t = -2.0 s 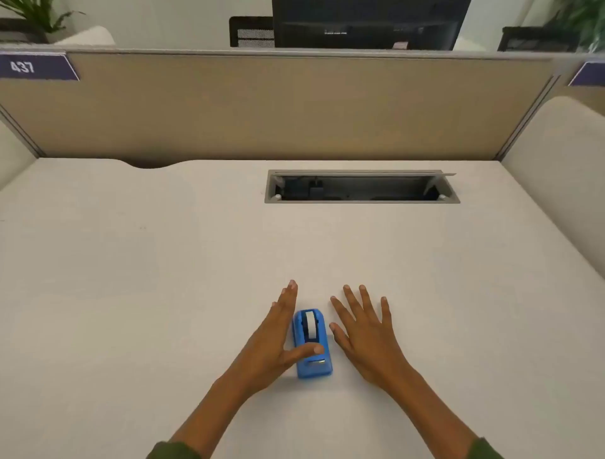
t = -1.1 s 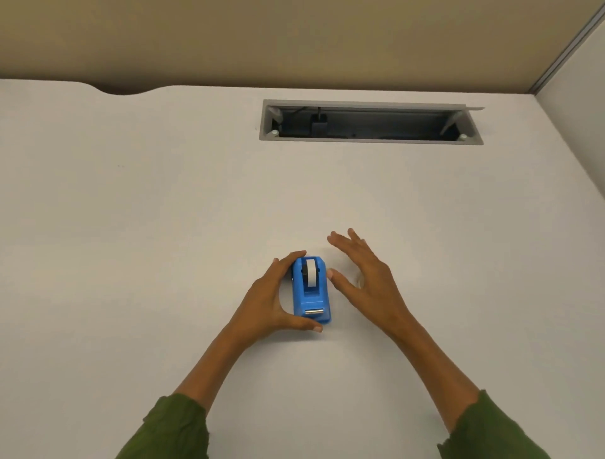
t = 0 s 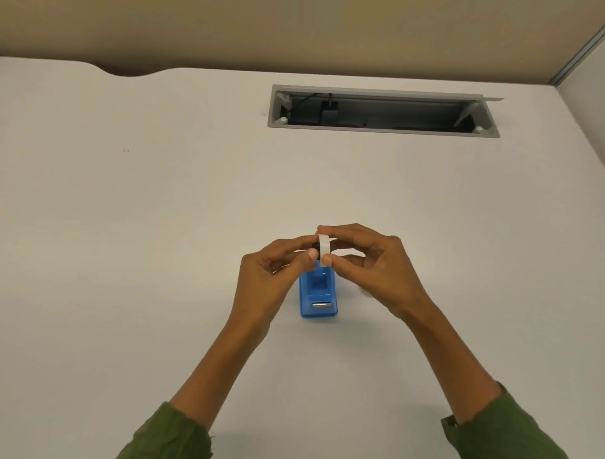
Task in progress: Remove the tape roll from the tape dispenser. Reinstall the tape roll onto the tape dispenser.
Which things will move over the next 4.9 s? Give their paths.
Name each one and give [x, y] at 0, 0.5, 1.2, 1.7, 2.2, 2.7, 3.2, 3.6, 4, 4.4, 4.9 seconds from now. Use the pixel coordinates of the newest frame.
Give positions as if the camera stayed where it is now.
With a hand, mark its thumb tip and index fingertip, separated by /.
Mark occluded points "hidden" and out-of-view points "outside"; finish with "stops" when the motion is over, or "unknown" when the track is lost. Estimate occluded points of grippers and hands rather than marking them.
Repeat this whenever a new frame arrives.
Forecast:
empty white tape roll: [324, 246] [328, 242] [320, 224] stops
black plastic spindle: [318, 249] [318, 246] [316, 249] [319, 255] [326, 257] [319, 260] [314, 260] [312, 262] stops
full clear tape roll: hidden [373, 280] [373, 280] [369, 263] [338, 253] [325, 256] [318, 257] [316, 261] stops
left hand: [315, 254]/[320, 239] [306, 243]/[312, 238] [320, 258]/[315, 237] [315, 257]/[314, 241] [320, 257]/[324, 249] [318, 267]/[306, 239] [311, 264]/[283, 238] [309, 267]/[287, 243] [308, 280]/[307, 248] [321, 281]/[316, 246] [320, 277]/[316, 243]
right hand: [325, 261]/[320, 231] [329, 251]/[327, 215] [334, 228]/[339, 212] [355, 268]/[365, 246] [335, 284]/[334, 237] [324, 281]/[324, 240] [318, 277]/[319, 240] [315, 280]/[316, 244] [315, 279]/[317, 245] [315, 274]/[317, 237] [329, 274]/[315, 253]

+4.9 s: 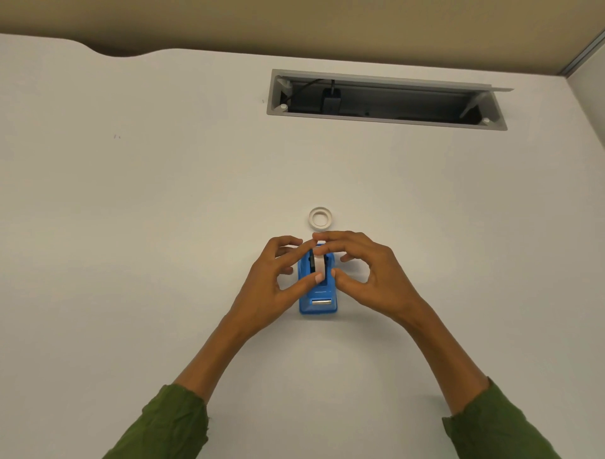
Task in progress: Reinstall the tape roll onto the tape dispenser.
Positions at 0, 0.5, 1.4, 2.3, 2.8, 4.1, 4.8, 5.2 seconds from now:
right hand: [330, 270]/[316, 248] [317, 276]/[315, 240] [315, 254]/[318, 246] [317, 259]/[317, 244] [315, 250]/[316, 243] [315, 270]/[321, 251] [315, 250]/[319, 246] [322, 255]/[321, 249]

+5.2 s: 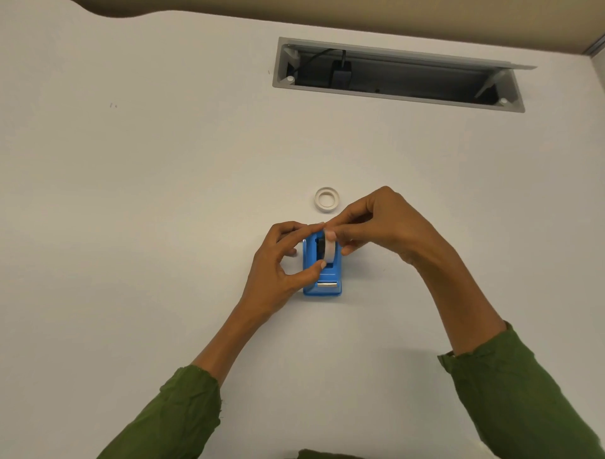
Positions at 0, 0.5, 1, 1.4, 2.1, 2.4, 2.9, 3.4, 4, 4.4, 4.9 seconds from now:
right hand: [329, 236]/[328, 230] [327, 262]/[331, 241] [326, 263]/[333, 241] [326, 232]/[330, 233] [323, 225]/[325, 227] [329, 231]/[327, 226] [326, 237]/[322, 227] [326, 220]/[326, 219] [327, 230]/[328, 228] [330, 228]/[329, 227] [324, 236]/[331, 232]

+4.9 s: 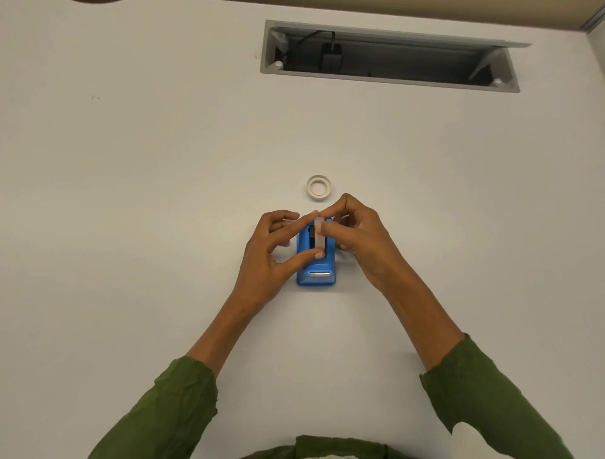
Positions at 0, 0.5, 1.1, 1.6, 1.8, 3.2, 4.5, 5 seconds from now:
right hand: [316, 225]/[323, 221] [319, 211]/[322, 211] [320, 211]/[316, 214] [318, 234]/[319, 216] [316, 224]/[314, 218] [322, 216]/[322, 213] [327, 233]/[326, 227] [318, 249]/[326, 226]

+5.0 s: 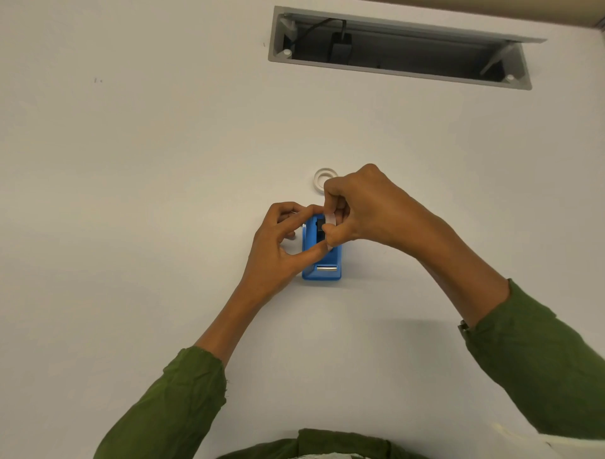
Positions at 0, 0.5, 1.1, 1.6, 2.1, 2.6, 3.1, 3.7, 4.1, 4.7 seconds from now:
right hand: [326, 243]/[334, 220] [332, 228]/[334, 221] [333, 225]/[335, 220] [335, 237]/[334, 221] [332, 241]/[333, 223] [335, 236]/[333, 220] [329, 244]/[331, 222] [332, 228]/[335, 220] [324, 241]/[332, 221] [325, 242]/[332, 220]

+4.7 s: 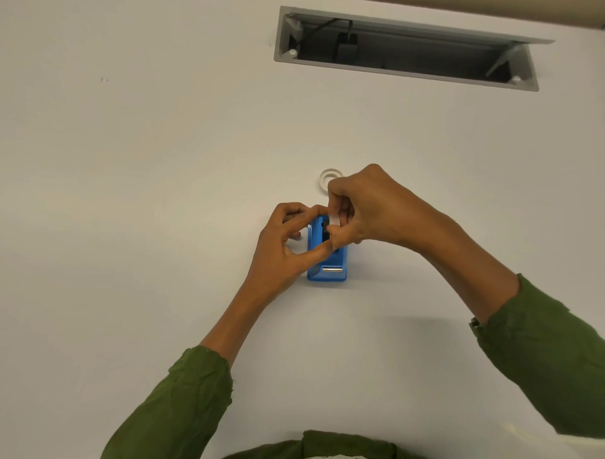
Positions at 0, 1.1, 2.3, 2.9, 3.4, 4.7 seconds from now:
left hand: [332, 242]/[323, 208] [332, 239]/[323, 207] [332, 239]/[323, 207] [332, 243]/[323, 209] [333, 241]/[325, 209] [335, 282]/[321, 206]
right hand: [331, 243]/[338, 221] [333, 218]/[332, 214] [344, 214]/[336, 207] [344, 231]/[340, 221] [332, 229]/[332, 213] [341, 249]/[340, 247]

